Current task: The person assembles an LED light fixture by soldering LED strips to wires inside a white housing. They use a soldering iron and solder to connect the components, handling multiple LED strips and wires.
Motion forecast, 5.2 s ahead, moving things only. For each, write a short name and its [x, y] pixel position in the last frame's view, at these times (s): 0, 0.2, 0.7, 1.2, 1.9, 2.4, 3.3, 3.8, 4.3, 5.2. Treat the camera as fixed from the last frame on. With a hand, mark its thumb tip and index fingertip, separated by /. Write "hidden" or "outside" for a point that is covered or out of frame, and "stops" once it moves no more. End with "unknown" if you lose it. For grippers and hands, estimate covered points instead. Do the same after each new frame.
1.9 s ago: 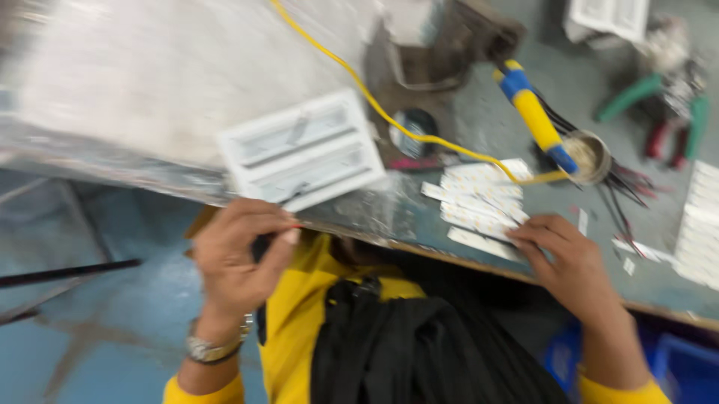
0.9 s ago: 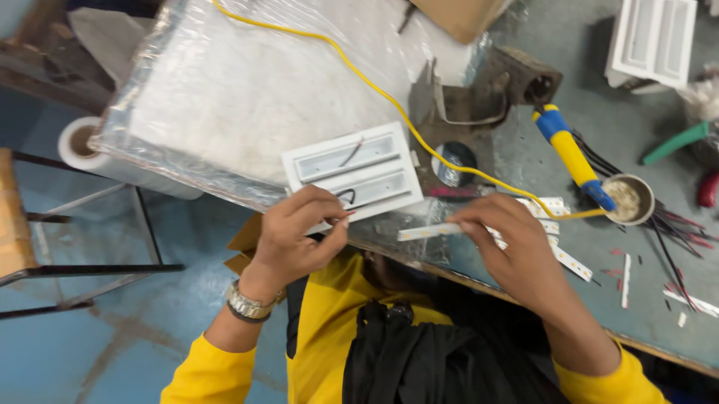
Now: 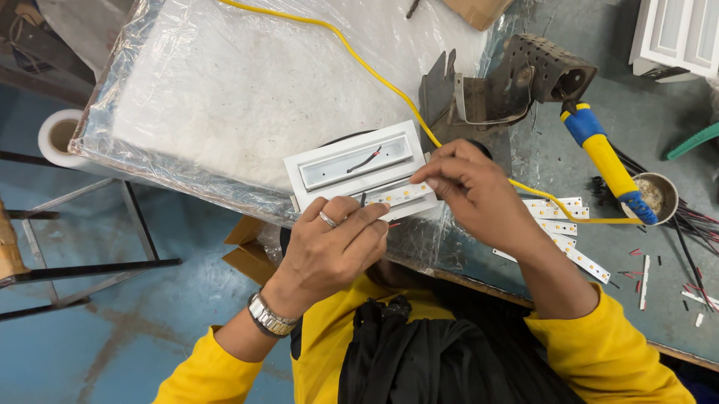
yellow and blue soldering iron: [599, 151] [599, 151] [599, 151] [599, 151] [599, 151] [599, 151] [599, 151] [599, 151] [599, 151] [671, 165]
white light fixture housing: [359, 174] [359, 174] [359, 174] [361, 178] [356, 189] stops
left hand: [380, 232]/[376, 225] [377, 230]/[372, 226] [385, 221]/[378, 227] [384, 217]/[375, 226] [363, 207]/[357, 215] [372, 220]/[370, 218] [372, 233]/[375, 224] [367, 237]/[372, 224] [367, 240]/[368, 232] [362, 240]/[368, 231]
right hand: [431, 185]/[417, 178] [433, 177]/[421, 169] [402, 177]/[393, 161] [426, 178]/[410, 160] [412, 184]/[398, 169] [415, 203]/[402, 187] [418, 207]/[407, 190] [419, 207]/[407, 191] [442, 219]/[437, 197] [620, 133]/[639, 113]

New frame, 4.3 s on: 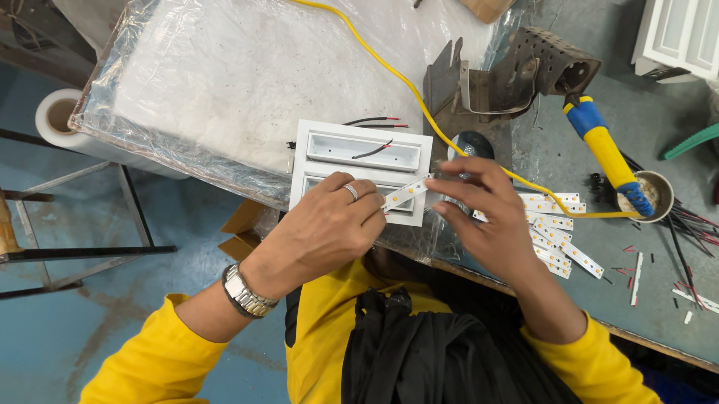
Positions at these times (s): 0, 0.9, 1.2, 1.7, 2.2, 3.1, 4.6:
yellow and blue soldering iron: [600, 144] [666, 158] [684, 240] [565, 273] [547, 283] [554, 286] [633, 208]
right hand: [440, 210]/[436, 187] [618, 129]/[638, 110] [710, 238]/[694, 216] [508, 251]/[507, 231] [489, 263]/[487, 244] [487, 268]/[484, 248] [603, 178]/[603, 175]

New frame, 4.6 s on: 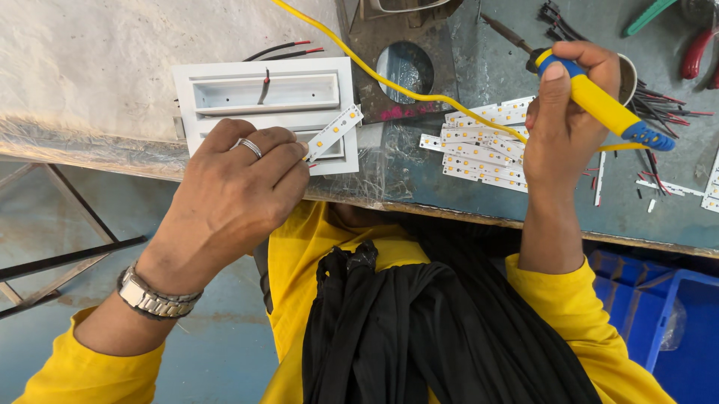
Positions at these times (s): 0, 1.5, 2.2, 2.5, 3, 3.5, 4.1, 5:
yellow and blue soldering iron: [586, 94] [559, 203] [502, 190] [513, 191] [500, 191] [501, 190] [506, 188] [506, 186]
right hand: [557, 66]/[558, 63] [526, 202]/[508, 170] [450, 192]/[439, 162] [458, 193]/[447, 162] [450, 194]/[438, 165] [451, 192]/[438, 162] stops

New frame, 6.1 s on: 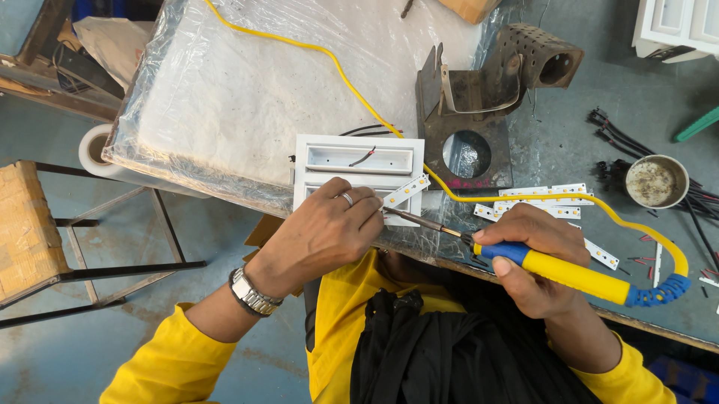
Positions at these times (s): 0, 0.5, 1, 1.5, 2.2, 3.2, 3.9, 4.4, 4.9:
white LED strip: [406, 191] [405, 192] [405, 191] [401, 194] [396, 197] [391, 197] [406, 191] stops
yellow and blue soldering iron: [541, 265] [569, 266] [542, 265] [589, 261] [435, 209] [424, 209] [583, 237] [626, 259] [542, 264]
right hand: [497, 259]/[487, 232] [519, 259]/[510, 229] [496, 261]/[487, 234] [546, 252]/[538, 220] [410, 219]/[413, 208] [399, 217]/[403, 210] [561, 249]/[577, 216] [605, 249]/[602, 231] [502, 254]/[498, 234]

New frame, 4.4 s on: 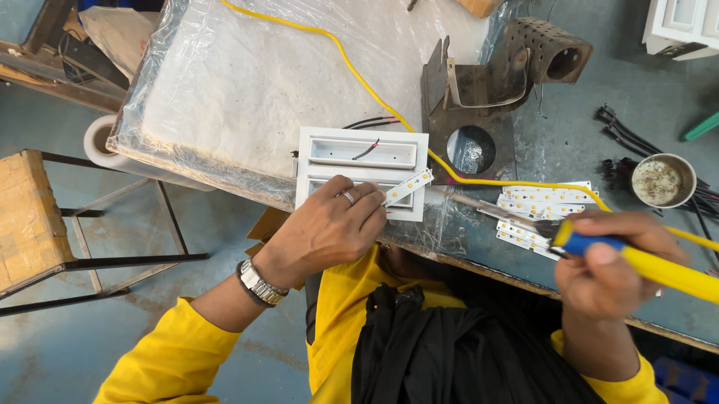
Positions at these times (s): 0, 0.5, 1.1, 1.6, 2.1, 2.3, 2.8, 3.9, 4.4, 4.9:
white LED strip: [409, 186] [407, 187] [408, 185] [406, 187] [419, 177] [428, 165] [400, 173] [407, 182] [404, 200] [403, 202]
yellow and blue soldering iron: [629, 258] [545, 262] [547, 267] [557, 268] [535, 228] [516, 183] [483, 164] [469, 193] [456, 201] [456, 203]
left hand: [372, 223]/[370, 213] [369, 221]/[369, 210] [368, 221]/[370, 210] [367, 224]/[370, 211] [388, 210]/[385, 204] [394, 202]/[391, 196] [381, 186]/[381, 181] [387, 197]/[374, 197] [383, 207]/[383, 203] [384, 213]/[381, 210]
right hand: [608, 248]/[606, 230] [504, 251]/[501, 231] [506, 256]/[502, 236] [516, 254]/[513, 232] [529, 213]/[519, 183] [487, 190]/[494, 171] [434, 173]/[460, 148] [424, 204]/[443, 191] [417, 208]/[429, 195] [417, 210]/[430, 196]

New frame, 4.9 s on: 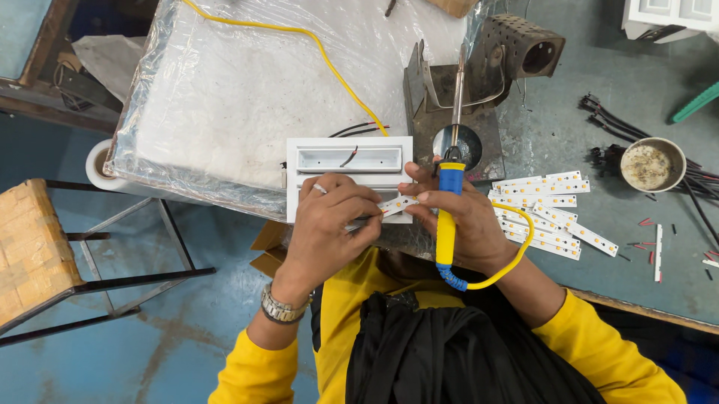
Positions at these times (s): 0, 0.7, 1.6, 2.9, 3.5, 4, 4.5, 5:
yellow and blue soldering iron: [448, 202] [452, 204] [532, 225] [525, 275] [545, 274] [518, 276] [512, 277] [514, 282]
left hand: [377, 217]/[374, 214] [375, 214]/[372, 212] [380, 211]/[372, 210] [372, 213]/[364, 210] [371, 214]/[362, 210] [370, 215]/[362, 212] stops
right hand: [411, 212]/[421, 197] [412, 214]/[422, 199] [506, 229]/[513, 209] [491, 266]/[481, 252] [511, 263]/[504, 253] [486, 267]/[475, 255] [481, 270]/[469, 253] [483, 274]/[471, 257]

